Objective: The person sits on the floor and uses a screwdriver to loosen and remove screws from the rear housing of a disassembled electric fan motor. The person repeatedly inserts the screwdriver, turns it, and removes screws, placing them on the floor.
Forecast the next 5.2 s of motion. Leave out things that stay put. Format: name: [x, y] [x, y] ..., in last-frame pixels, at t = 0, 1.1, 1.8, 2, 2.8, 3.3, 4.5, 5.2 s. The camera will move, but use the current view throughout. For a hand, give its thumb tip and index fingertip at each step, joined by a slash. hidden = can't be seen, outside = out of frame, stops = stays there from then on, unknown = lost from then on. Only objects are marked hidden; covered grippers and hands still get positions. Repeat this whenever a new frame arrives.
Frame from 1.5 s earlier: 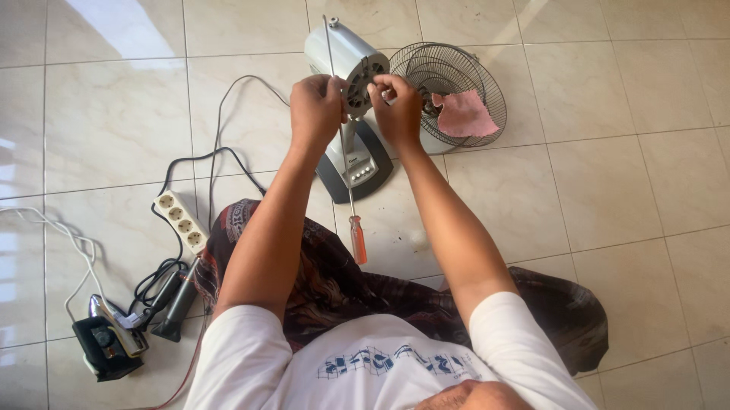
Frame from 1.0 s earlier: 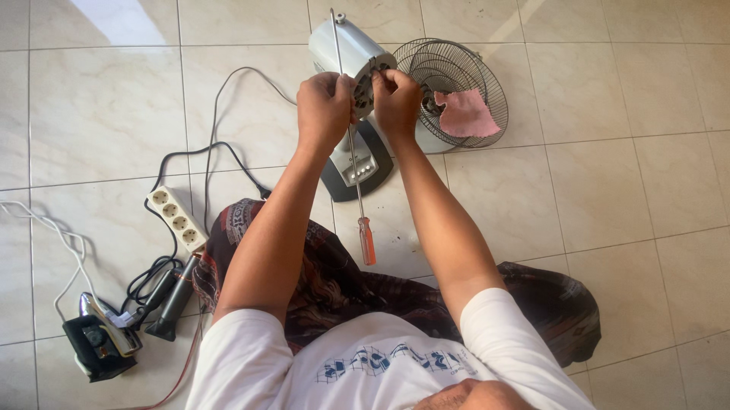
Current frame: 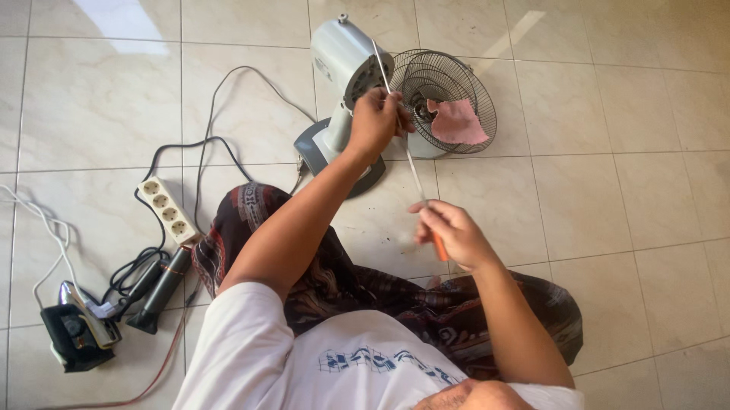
long screwdriver with orange handle: [408, 154] [426, 166] [427, 166] [431, 161] [437, 155] stops
left hand: [395, 94]/[402, 97] [379, 85]/[387, 89] stops
right hand: [424, 211]/[409, 212] [456, 219]/[455, 207] [463, 216]/[457, 207] [475, 213]/[466, 201] [479, 212]/[483, 200] [478, 212]/[487, 193] [486, 208]/[489, 198] [497, 197]/[483, 207]

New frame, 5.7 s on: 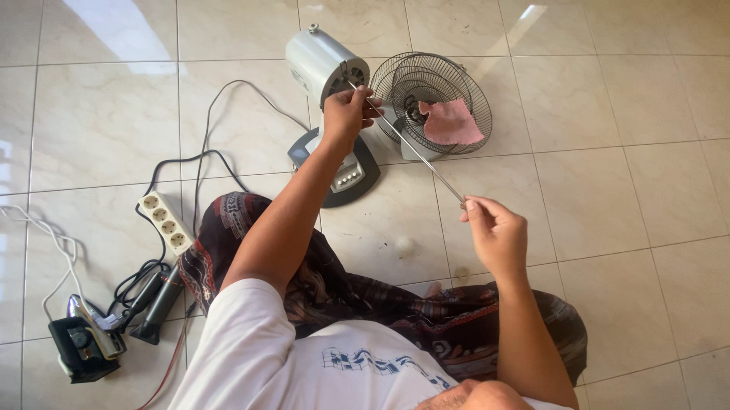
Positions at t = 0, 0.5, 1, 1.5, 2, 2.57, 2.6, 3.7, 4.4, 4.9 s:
long screwdriver with orange handle: [423, 159] [430, 158] [428, 154] [428, 155] [427, 155] [431, 155] [432, 153] [325, 103] stops
left hand: [360, 87]/[372, 94] [361, 87]/[370, 97] [355, 84]/[359, 91] [360, 86]/[354, 84] [362, 90]/[351, 85] [363, 91]/[356, 91] [363, 90]/[358, 91] [310, 63]/[324, 79] [312, 66]/[328, 81] [314, 66]/[330, 82]
right hand: [469, 203]/[466, 198] [473, 202]/[475, 193] [470, 203]/[476, 191] [471, 203]/[478, 190] [472, 204]/[481, 188] [479, 204]/[482, 193] [482, 204]/[485, 193] [357, 80]/[358, 88] stops

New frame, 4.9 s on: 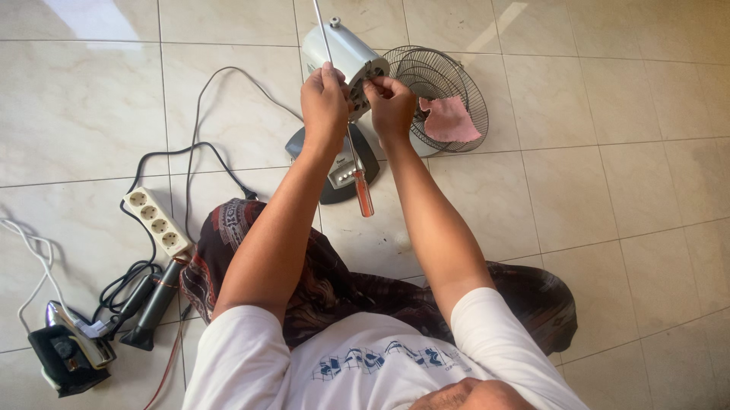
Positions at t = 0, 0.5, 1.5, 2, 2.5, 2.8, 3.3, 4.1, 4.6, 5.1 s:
long screwdriver with orange handle: [340, 107] [341, 108] [344, 108] [345, 113] [355, 136] [367, 144] [357, 150] [330, 131] [349, 133] [363, 129]
silver table fan body with motor housing: [349, 68] [349, 69] [348, 71] [350, 71] [362, 95] [362, 124] [337, 76] stops
small translucent plastic ring nut: [445, 264] [445, 264] [445, 264] [445, 264] [445, 264] [445, 264] [445, 264] [445, 264] [445, 258] [417, 228]
small metal screw: hidden hidden [371, 77] [378, 82] [445, 147] hidden hidden hidden hidden hidden
left hand: [326, 63]/[342, 81] [328, 62]/[343, 81] [329, 65]/[345, 82] [330, 68]/[346, 86] [343, 81]/[354, 99] [363, 99]/[365, 114] [354, 114]/[356, 126] [323, 89]/[330, 112] [345, 101]/[349, 123] [364, 110]/[366, 127]
right hand: [367, 81]/[366, 83] [371, 77]/[366, 84] [368, 82]/[367, 79] [380, 82]/[377, 87] [451, 147]/[453, 147] [467, 171]/[467, 166] [450, 201]/[449, 201] [396, 227]/[409, 224] [439, 240]/[449, 241] [420, 225]/[424, 222]

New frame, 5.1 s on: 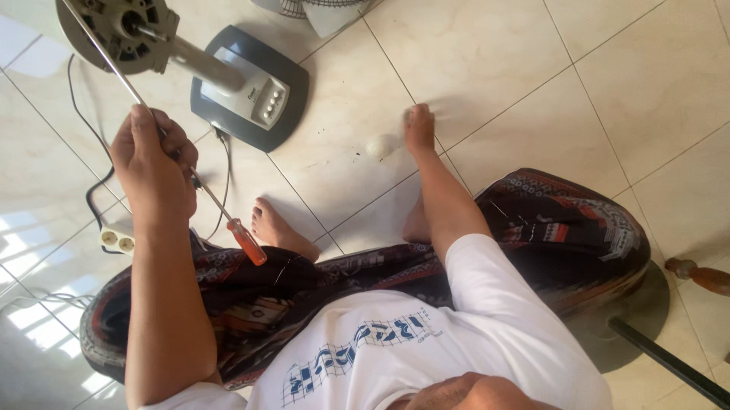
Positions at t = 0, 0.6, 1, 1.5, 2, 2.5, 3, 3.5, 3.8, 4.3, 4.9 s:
long screwdriver with orange handle: [160, 131] [167, 142] [165, 144] [192, 123] [216, 178] [249, 182] [256, 169] [270, 171] stops
silver table fan body with motor housing: [131, 32] [131, 32] [131, 32] [131, 32] [131, 32] [131, 32] [94, 2] [103, 1] outside stops
small translucent plastic ring nut: [411, 115] [392, 119] [391, 139] stops
left hand: [134, 103]/[163, 125] [135, 108]/[166, 129] [128, 108]/[157, 132] [180, 94]/[199, 101] [137, 147]/[170, 149] [62, 121]/[95, 118] [37, 69]/outside [78, 61]/outside [85, 51]/outside [78, 52]/outside [80, 49]/outside
right hand: [407, 116]/[412, 109] [396, 117]/[395, 113] [408, 89]/[409, 95] [269, 200]/[251, 169] [336, 243]/[320, 219] [353, 241]/[340, 225] [355, 227]/[346, 211] [361, 225]/[351, 211] [357, 222]/[350, 210] stops

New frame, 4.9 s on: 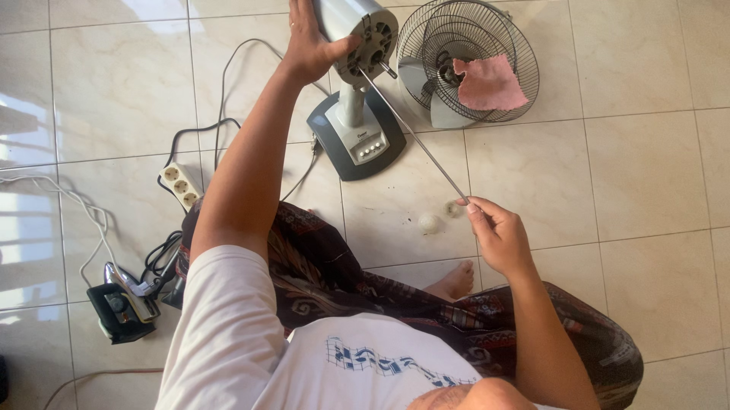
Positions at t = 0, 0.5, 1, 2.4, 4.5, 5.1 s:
left hand: [359, 48]/outside [361, 46]/outside [360, 45]/outside [360, 37]/outside outside outside
right hand: [468, 206]/[458, 203] [469, 205]/[457, 203] [468, 205]/[447, 210] [472, 210]/[473, 190] [464, 217]/[464, 194] [482, 204]/[483, 192]

